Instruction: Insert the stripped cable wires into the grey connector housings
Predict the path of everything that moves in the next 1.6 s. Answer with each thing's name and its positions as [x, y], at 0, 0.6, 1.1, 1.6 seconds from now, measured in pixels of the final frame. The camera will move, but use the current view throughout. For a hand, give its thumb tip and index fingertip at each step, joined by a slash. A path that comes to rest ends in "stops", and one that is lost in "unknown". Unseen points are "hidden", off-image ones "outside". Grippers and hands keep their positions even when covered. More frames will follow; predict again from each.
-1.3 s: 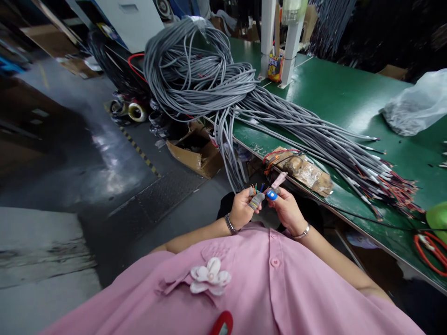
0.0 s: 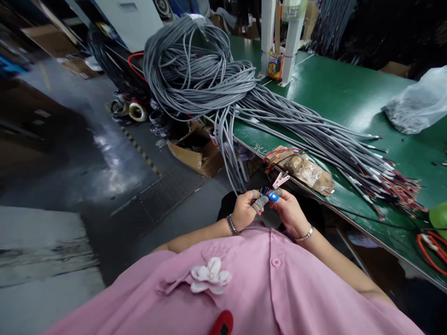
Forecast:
left hand: [268, 201]/[264, 203] [271, 191]/[266, 195] [270, 192]/[265, 196] [263, 192]/[259, 196]
right hand: [271, 196]/[271, 197] [293, 174]/[279, 181] [291, 173]/[278, 177] [293, 181]/[281, 186]

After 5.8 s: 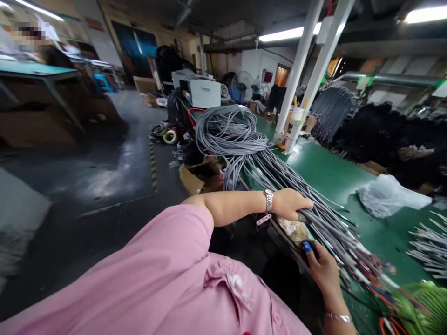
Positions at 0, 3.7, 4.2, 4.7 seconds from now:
grey cable bunch with coloured wire ends: hidden [230, 219] [229, 230] [232, 248]
left hand: [303, 217]/[304, 213] [232, 232]/[232, 242] [230, 250]/[229, 250] [234, 260]/[236, 258]

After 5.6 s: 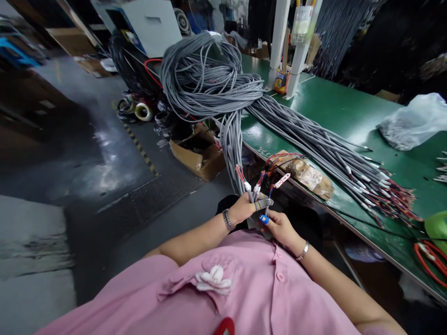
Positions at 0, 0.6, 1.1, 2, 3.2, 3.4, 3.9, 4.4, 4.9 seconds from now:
left hand: [271, 202]/[271, 204] [269, 208]/[263, 210] [269, 205]/[265, 211] [267, 206]/[263, 215] [263, 198]/[259, 206] [263, 199]/[259, 205] [267, 206]/[260, 209] [267, 205]/[261, 212] [267, 215]/[259, 217]
right hand: [262, 218]/[261, 225] [268, 201]/[271, 204] [268, 200]/[269, 202] [269, 200]/[271, 203] [267, 204]/[269, 209] [267, 207]/[269, 211] [263, 200]/[265, 202] [268, 200]/[269, 204] [266, 202]/[268, 205]

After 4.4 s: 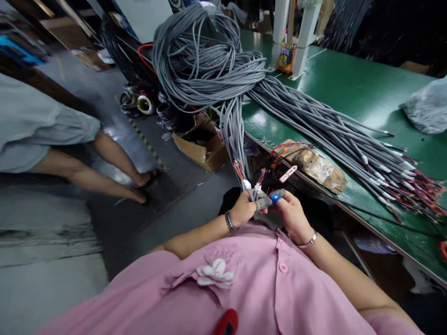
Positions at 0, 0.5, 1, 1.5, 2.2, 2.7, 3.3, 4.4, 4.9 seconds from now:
left hand: [271, 201]/[266, 208] [271, 212]/[264, 213] [273, 209]/[265, 209] [271, 203]/[266, 209] [274, 199]/[269, 207] [273, 202]/[266, 209] [272, 200]/[268, 208] [274, 202]/[268, 211] [269, 197]/[266, 201]
right hand: [272, 196]/[274, 199] [270, 198]/[272, 200] [269, 202]/[272, 203] [280, 196]/[278, 193] [280, 192]/[278, 195] [278, 193]/[276, 190] [276, 195]/[276, 198] [275, 197]/[278, 198] [300, 179]/[287, 185]

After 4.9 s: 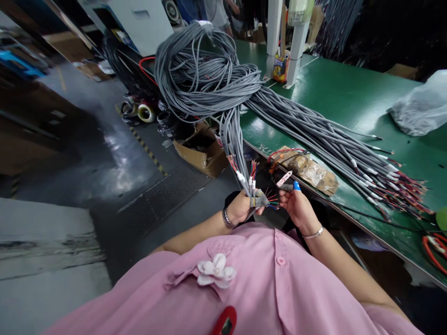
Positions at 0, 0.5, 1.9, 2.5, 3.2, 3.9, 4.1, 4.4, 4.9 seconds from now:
grey cable bunch with coloured wire ends: [250, 190] [257, 181] [260, 183] [257, 185] [254, 187] [255, 185] [255, 185] [258, 195] [262, 197]
left hand: [266, 201]/[264, 204] [272, 195]/[269, 196] [275, 197]/[269, 198] [274, 191]/[272, 199] [273, 196]/[270, 203] [275, 190]/[271, 198] [273, 192]/[270, 200] [274, 203]/[268, 211] [277, 208]/[272, 215]
right hand: [294, 183]/[284, 189] [290, 176]/[283, 182] [298, 174]/[281, 182] [293, 174]/[280, 182] [296, 173]/[283, 179] [292, 173]/[282, 177] [296, 174]/[280, 181] [280, 196]/[278, 198] [279, 201]/[276, 200]

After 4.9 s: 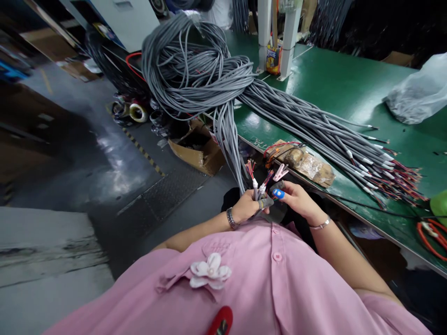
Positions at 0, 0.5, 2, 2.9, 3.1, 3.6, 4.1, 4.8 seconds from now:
grey cable bunch with coloured wire ends: [258, 192] [255, 191] [254, 178] [251, 179] [253, 179] [253, 186] [262, 192] [255, 189]
left hand: [274, 203]/[269, 209] [273, 201]/[268, 207] [272, 186]/[269, 192] [270, 185]/[269, 192] [271, 185]/[268, 193] [270, 193]/[267, 201] [276, 206]/[270, 211] [272, 201]/[268, 204]
right hand: [275, 195]/[273, 194] [271, 196]/[272, 198] [290, 167]/[279, 172] [288, 167]/[277, 172] [286, 166]/[279, 171] [278, 184]/[275, 189] [269, 195]/[267, 197] [272, 195]/[273, 197]

